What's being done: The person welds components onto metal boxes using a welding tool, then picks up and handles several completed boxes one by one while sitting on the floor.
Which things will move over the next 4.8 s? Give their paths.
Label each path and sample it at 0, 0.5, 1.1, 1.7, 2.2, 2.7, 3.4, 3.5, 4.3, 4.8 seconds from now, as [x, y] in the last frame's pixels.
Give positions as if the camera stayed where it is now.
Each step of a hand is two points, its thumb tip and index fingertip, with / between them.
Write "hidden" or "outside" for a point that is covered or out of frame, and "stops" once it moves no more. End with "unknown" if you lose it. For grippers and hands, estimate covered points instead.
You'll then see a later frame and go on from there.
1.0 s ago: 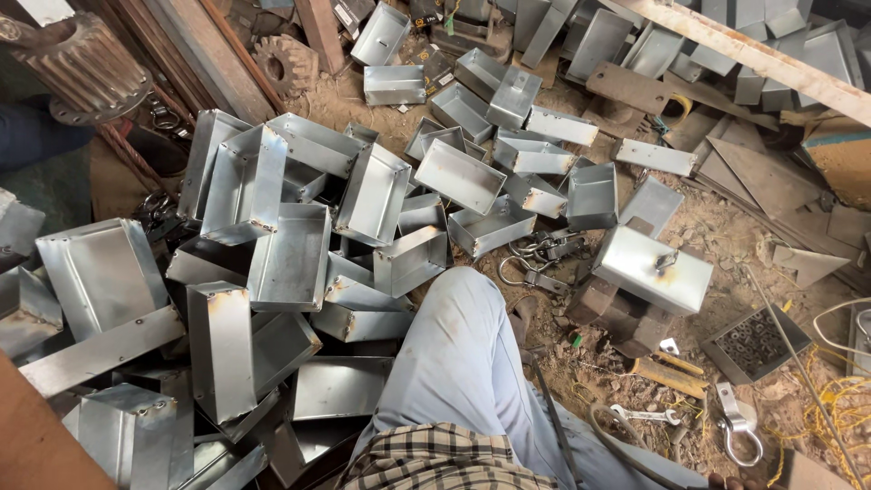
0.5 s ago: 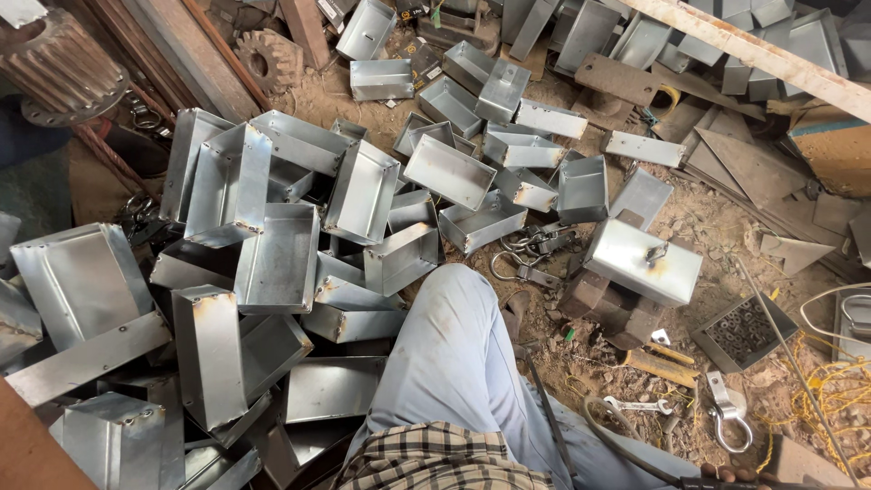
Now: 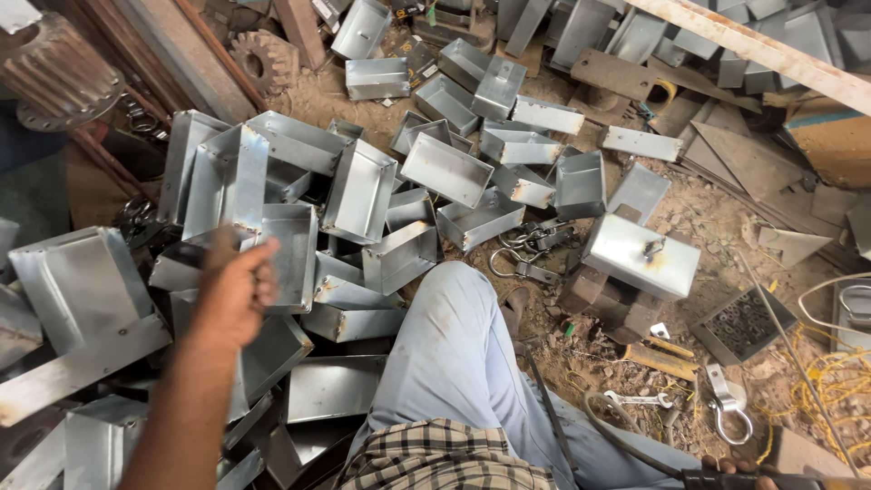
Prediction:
welding electrode holder with yellow tip: [755, 482] [762, 488] [770, 489] outside outside outside outside outside outside outside
shiny metal box with welded loop: [642, 256] [642, 256] [642, 256] [642, 256] [642, 256] [642, 256] [642, 256] [642, 256] [642, 256] [652, 272]
small metal bracket: hidden hidden [303, 344] [377, 356] [441, 367] [441, 365] [526, 349] [530, 351] [573, 291] hidden
left hand: [271, 251]/[233, 228] [290, 265]/[254, 243] [315, 278]/[291, 258] [412, 331]/[385, 293] [451, 364]/[457, 352] [454, 364]/[457, 353] [533, 359]/[535, 333] [531, 364]/[544, 339] [576, 279]/[581, 282] [587, 277]/[586, 283]
right hand: [757, 459]/[758, 453] [756, 462]/[760, 457] [762, 464]/[768, 463] [776, 473]/[755, 464] [774, 487]/[775, 479] outside/[772, 485] outside outside outside/[778, 483] outside/[778, 482]

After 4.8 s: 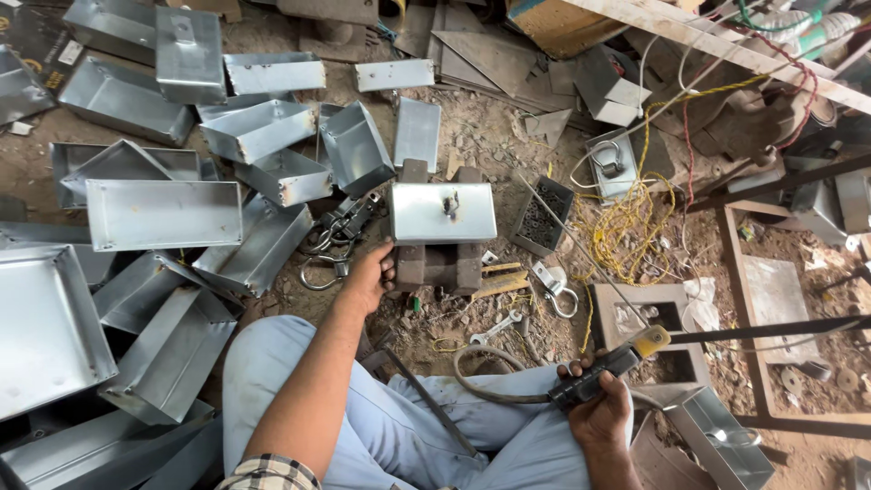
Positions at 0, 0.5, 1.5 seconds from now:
shiny metal box with welded loop: [442, 212] [443, 210] [464, 177]
left hand: [388, 242]/[390, 248] [399, 226]/[399, 238] [446, 130]/[444, 143]

